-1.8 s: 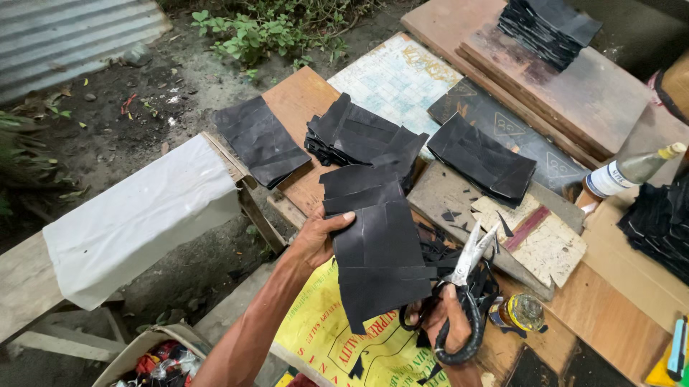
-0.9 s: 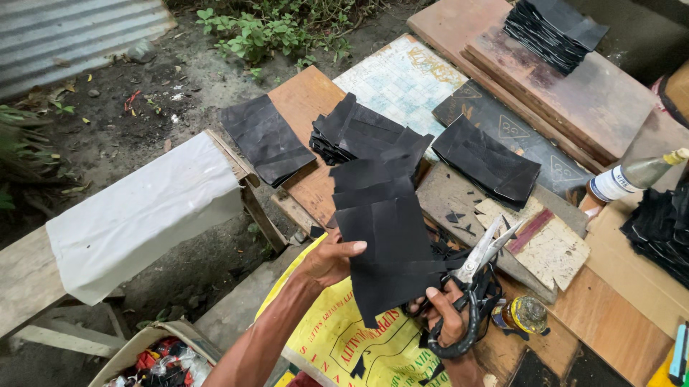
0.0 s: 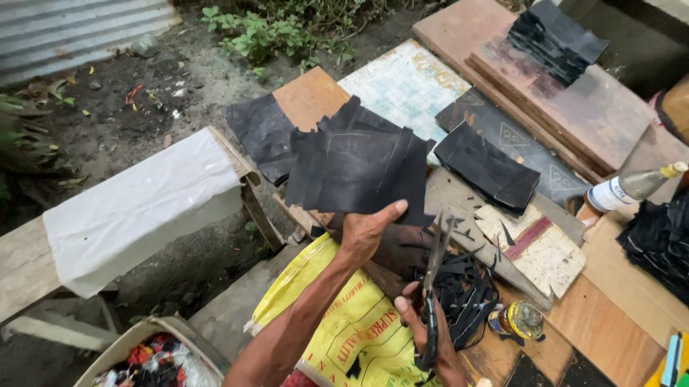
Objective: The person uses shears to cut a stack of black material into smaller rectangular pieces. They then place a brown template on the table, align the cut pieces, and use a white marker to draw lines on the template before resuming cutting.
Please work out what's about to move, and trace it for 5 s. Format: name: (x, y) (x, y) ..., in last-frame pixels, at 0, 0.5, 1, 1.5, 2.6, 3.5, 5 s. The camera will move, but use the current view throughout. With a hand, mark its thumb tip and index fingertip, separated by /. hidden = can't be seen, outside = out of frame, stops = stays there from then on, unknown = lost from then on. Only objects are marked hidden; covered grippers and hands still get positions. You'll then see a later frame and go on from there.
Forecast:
black-handled metal shears: (430, 290) (417, 277) (416, 277) (418, 279) (427, 279) (439, 300) (475, 257)
black patched sheet: (358, 174) (367, 189) (367, 190) (367, 192) (380, 206) (409, 222) (390, 235)
left hand: (401, 205)/(391, 189) (406, 217)/(394, 208) (407, 218)/(397, 206) (406, 220)/(399, 209) (414, 237)/(409, 225) (433, 259)/(429, 241) (365, 275)/(380, 242)
right hand: (400, 300)/(407, 294) (390, 284)/(398, 283) (389, 283)/(398, 279) (395, 284)/(400, 288) (405, 281)/(406, 274) (423, 291)/(416, 287) (443, 260)/(438, 263)

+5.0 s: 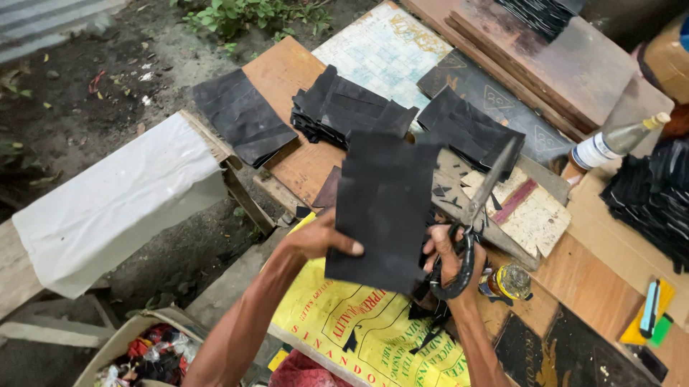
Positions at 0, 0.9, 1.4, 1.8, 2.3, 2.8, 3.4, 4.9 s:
black-handled metal shears: (470, 228) (450, 245) (467, 241) (466, 241) (449, 252) (467, 238) (466, 233) (422, 263)
black patched sheet: (383, 210) (386, 181) (393, 190) (383, 179) (381, 166) (399, 174) (389, 163) (379, 150)
left hand: (359, 251)/(374, 216) (361, 223)/(373, 186) (360, 230)/(370, 190) (356, 223)/(369, 187) (361, 207)/(366, 171) (387, 223)/(394, 190) (368, 210)/(377, 174) (363, 193)/(378, 166)
right hand: (438, 232)/(433, 235) (419, 247)/(427, 256) (441, 243)/(433, 245) (443, 246)/(433, 249) (424, 256)/(421, 259) (427, 242)/(430, 243) (436, 239)/(435, 242) (397, 268)/(405, 267)

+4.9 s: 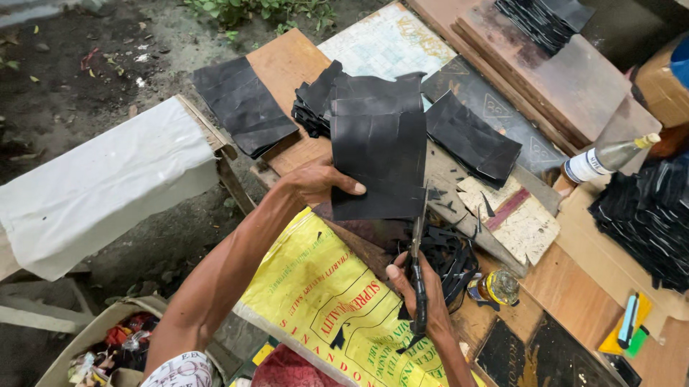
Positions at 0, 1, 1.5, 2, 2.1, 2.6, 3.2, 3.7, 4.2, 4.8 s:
black-handled metal shears: (416, 263) (417, 263) (416, 268) (417, 271) (419, 273) (423, 265) (423, 269) (422, 271) (425, 274) (425, 277)
black patched sheet: (378, 148) (376, 155) (376, 156) (377, 159) (378, 160) (386, 157) (385, 167) (382, 176) (385, 186) (384, 187)
left hand: (360, 190)/(375, 164) (360, 190)/(370, 164) (359, 192)/(369, 169) (358, 191)/(368, 167) (360, 192)/(370, 164) (371, 199)/(374, 166) (370, 200)/(372, 168) (368, 196)/(363, 157) (371, 212)/(378, 184) (373, 215)/(376, 184)
right hand: (390, 267)/(398, 267) (403, 277)/(402, 277) (403, 279)/(402, 283) (404, 277)/(405, 291) (405, 278)/(407, 293) (405, 269)/(407, 273) (410, 276)/(409, 285) (407, 276)/(410, 290) (409, 279)/(408, 280) (410, 282)/(411, 294)

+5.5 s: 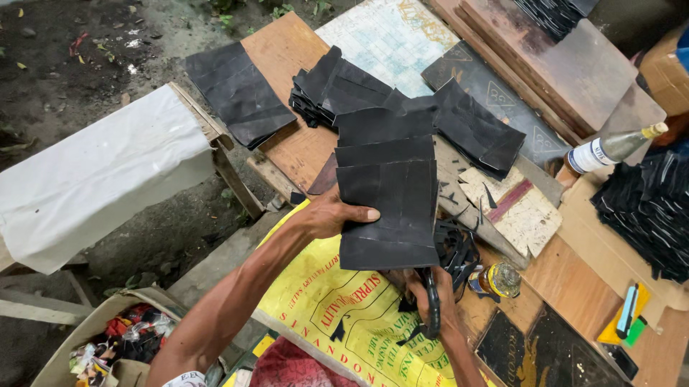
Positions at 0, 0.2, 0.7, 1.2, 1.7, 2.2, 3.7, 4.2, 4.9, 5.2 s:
black-handled metal shears: (428, 278) (427, 278) (425, 277) (428, 295) (432, 296) (435, 295) (436, 312) (436, 301) (428, 333) (427, 336)
black patched sheet: (388, 190) (386, 190) (384, 196) (388, 204) (389, 205) (387, 206) (389, 225) (389, 240) (391, 245) (391, 247)
left hand: (375, 215)/(375, 179) (374, 215)/(380, 184) (373, 217)/(377, 185) (375, 212)/(382, 188) (377, 214)/(383, 183) (375, 214)/(381, 184) (375, 224)/(384, 197) (376, 227)/(384, 210) (380, 230)/(386, 214) (380, 233)/(389, 211)
right hand: (409, 274)/(411, 272) (410, 276)/(411, 275) (410, 277)/(410, 288) (408, 280)/(409, 283) (411, 277)/(413, 277) (414, 279)/(414, 279) (417, 284)/(409, 287) (413, 279)/(410, 274) (416, 285)/(415, 288) (428, 279)/(417, 285)

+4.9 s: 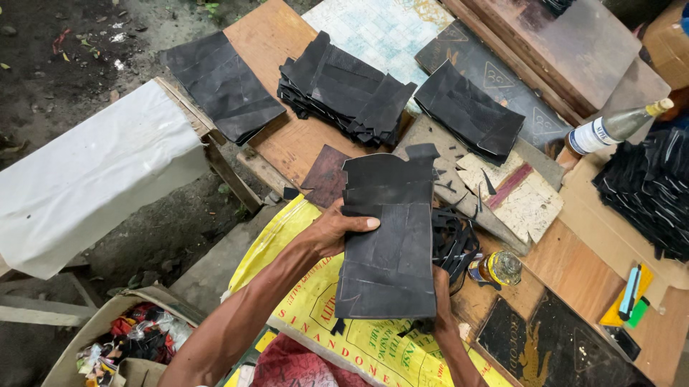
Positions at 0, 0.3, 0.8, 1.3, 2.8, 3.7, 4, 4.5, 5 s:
black-handled metal shears: (428, 322) (427, 325) (436, 296) (434, 294) (469, 233) (455, 226) (449, 261) (414, 257) (411, 256)
black patched sheet: (388, 236) (388, 239) (392, 246) (391, 246) (358, 208) (358, 206) (347, 170) (345, 159) (348, 163)
left hand: (376, 222)/(381, 205) (375, 225)/(384, 202) (382, 233)/(392, 209) (381, 232)/(392, 210) (352, 205)/(374, 196) (382, 224)/(396, 219) (389, 198)/(389, 190) (398, 187)/(391, 179) (398, 191)/(392, 182)
right hand: (414, 275)/(414, 278) (427, 269)/(416, 275) (417, 265)/(419, 269) (416, 267)/(415, 268) (456, 234)/(434, 238) (426, 237)/(429, 238) (422, 263)/(423, 263) (390, 266)/(398, 267) (385, 260)/(396, 263)

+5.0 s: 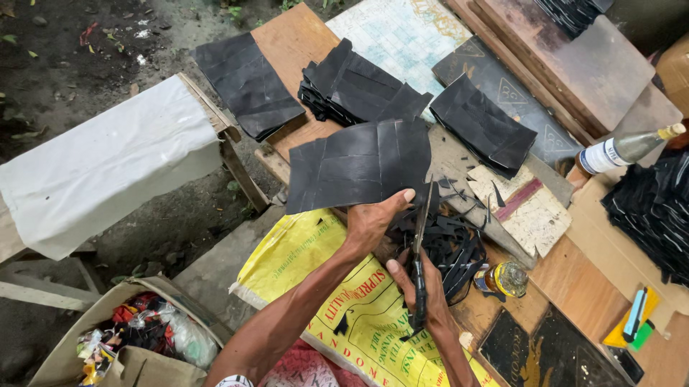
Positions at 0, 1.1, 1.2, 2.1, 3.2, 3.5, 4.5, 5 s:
black-handled metal shears: (417, 259) (412, 263) (412, 263) (424, 263) (461, 251) (447, 260) (435, 257) (441, 259)
black patched sheet: (361, 164) (352, 171) (350, 169) (372, 191) (393, 191) (381, 138) (391, 139) (384, 146)
left hand: (408, 194)/(402, 186) (397, 192)/(388, 181) (399, 193)/(395, 184) (410, 217)/(407, 213) (415, 227)/(412, 208) (382, 187)/(387, 155) (379, 187)/(385, 141) (374, 169)/(377, 143)
right hand: (391, 262)/(401, 265) (391, 262)/(399, 280) (393, 265)/(399, 279) (410, 260)/(409, 275) (432, 251)/(430, 257) (419, 267)/(424, 266) (417, 259)/(417, 263) (418, 266)/(419, 270)

